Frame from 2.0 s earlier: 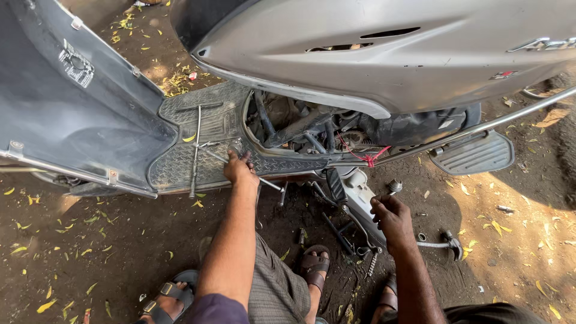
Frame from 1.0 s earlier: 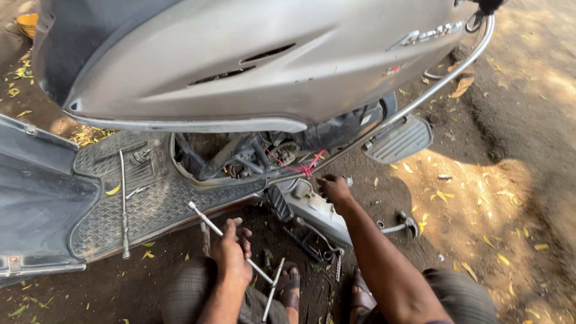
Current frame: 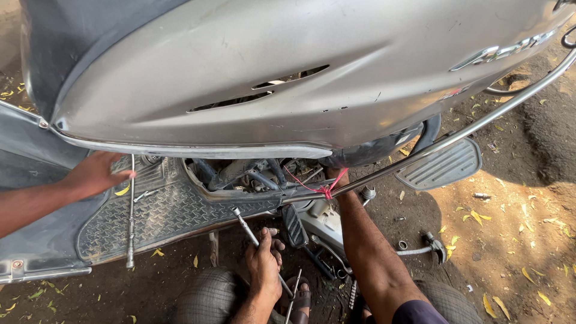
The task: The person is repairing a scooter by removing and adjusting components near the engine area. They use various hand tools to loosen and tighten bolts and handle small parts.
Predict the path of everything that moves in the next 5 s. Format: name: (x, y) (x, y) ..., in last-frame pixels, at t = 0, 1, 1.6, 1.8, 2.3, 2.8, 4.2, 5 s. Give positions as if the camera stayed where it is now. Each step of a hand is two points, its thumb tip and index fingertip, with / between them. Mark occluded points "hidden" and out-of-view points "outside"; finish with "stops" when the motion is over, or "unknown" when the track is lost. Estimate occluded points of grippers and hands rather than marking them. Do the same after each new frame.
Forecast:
T-handle socket wrench: (265, 255) (263, 255) (263, 252) (265, 249) (267, 249) (267, 251) (293, 261) (296, 274)
left hand: (265, 230)/(277, 235) (266, 231)/(276, 237) (267, 229)/(276, 232) (269, 226)/(277, 230) (272, 226)/(280, 230) (272, 230)/(278, 232) (291, 241)/(297, 242) (280, 252)/(304, 261)
right hand: (326, 161)/(324, 155) (316, 166)/(307, 167) (312, 167)/(310, 168) (311, 167)/(311, 168) (311, 168)/(311, 167) (311, 167)/(308, 166) (374, 210)/(372, 202) (325, 307)/(325, 279)

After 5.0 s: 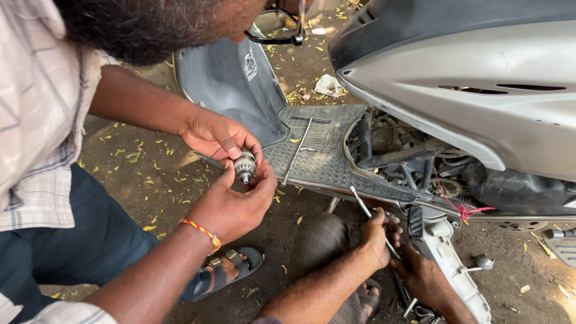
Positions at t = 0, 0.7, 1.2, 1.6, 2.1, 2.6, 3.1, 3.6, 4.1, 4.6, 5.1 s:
T-handle socket wrench: (382, 230) (431, 255) (431, 260) stops
left hand: (380, 209)/(395, 222) (405, 225)/(410, 230) (414, 234)/(416, 240) (416, 235)/(419, 242) stops
right hand: (394, 261)/(400, 250) (458, 286)/(461, 274) (455, 306)/(460, 291) (457, 310)/(462, 293) (462, 313)/(466, 293) (464, 313)/(469, 294) stops

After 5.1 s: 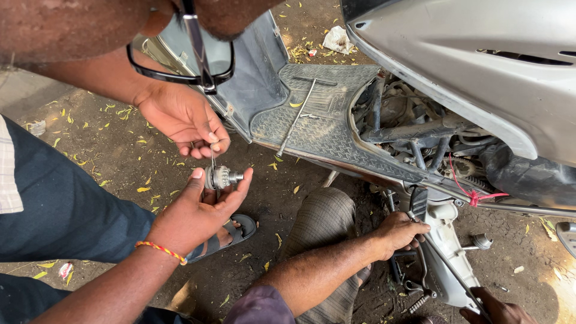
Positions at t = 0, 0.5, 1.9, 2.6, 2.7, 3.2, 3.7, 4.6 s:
T-handle socket wrench: (437, 254) (412, 248) (366, 223) (363, 222) (363, 219) (364, 218) (368, 215) (373, 212)
left hand: (426, 230)/(424, 234) (397, 220)/(400, 225) (373, 202)/(378, 218) (369, 206)/(372, 222) (369, 206)/(372, 222) (370, 201)/(373, 218) (376, 202)/(380, 217) (381, 199)/(385, 215)
right hand: (461, 307)/(468, 289) (431, 298)/(438, 282) (405, 189)/(396, 189) (414, 182)/(402, 185) (415, 183)/(403, 185) (416, 181)/(406, 181) (415, 183)/(407, 182) (411, 187)/(405, 183)

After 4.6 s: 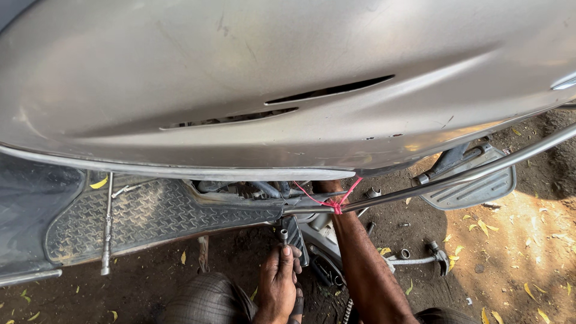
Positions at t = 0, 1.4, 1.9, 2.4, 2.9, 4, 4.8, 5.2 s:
T-handle socket wrench: (285, 270) (293, 279) (290, 282) (289, 281) (284, 279) (354, 302) (351, 285) (348, 287)
left hand: (287, 247)/(301, 259) (293, 250)/(307, 260) (293, 251)/(307, 258) (291, 249)/(305, 258) (281, 243)/(293, 249) (284, 274)/(284, 262) (349, 300)/(351, 280) (344, 294)/(348, 285)
right hand: (321, 171)/(314, 170) (338, 162)/(333, 155) (342, 150)/(335, 148) (343, 151)/(337, 148) (353, 195)/(346, 192) outside/(415, 319) outside/(363, 315) outside/(359, 306)

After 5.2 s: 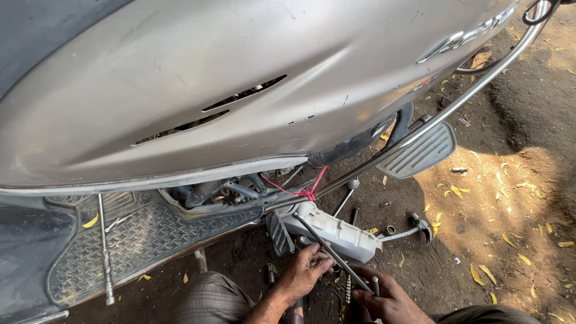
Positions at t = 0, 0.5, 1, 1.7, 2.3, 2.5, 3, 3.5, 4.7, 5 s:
T-handle socket wrench: (335, 255) (334, 254) (332, 247) (362, 224) (375, 209) (369, 207) (348, 221) (334, 231) (321, 241) (308, 252)
left hand: (331, 261)/(335, 253) (332, 263)/(334, 253) (335, 261)/(335, 250) (318, 257)/(313, 238) (319, 261)/(314, 242) (321, 262)/(316, 243) (332, 231)/(335, 236) (333, 217)/(336, 218) (320, 217)/(321, 215) (302, 215)/(313, 221)
right hand: (354, 293)/(349, 270) (355, 292)/(351, 270) (356, 285)/(348, 265) (375, 257)/(367, 240) (380, 229)/(379, 217) (377, 232)/(374, 219) (354, 240)/(347, 223) (347, 266)/(338, 246) (337, 299)/(333, 261) (340, 320)/(317, 274)

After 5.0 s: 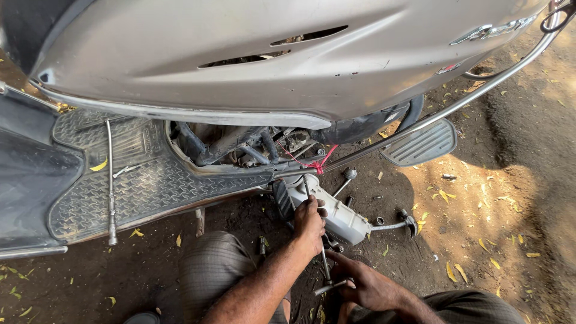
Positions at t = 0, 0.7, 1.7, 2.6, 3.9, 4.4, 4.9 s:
T-handle socket wrench: (317, 230) (270, 217) (281, 218) (277, 223) (287, 206) (280, 217) (273, 229)
small curved aluminium cover: hidden hidden hidden hidden (290, 235) outside outside
left hand: (313, 197)/(322, 204) (268, 196)/(278, 203) (283, 191)/(275, 195) (280, 196)/(270, 200) (284, 196)/(273, 196) (266, 215)/(265, 213) (273, 204)/(274, 201)
right hand: (343, 293)/(324, 251) (317, 234)/(319, 209) (317, 142)/(297, 147) (328, 177)/(330, 178) (290, 250)/(308, 242) outside outside

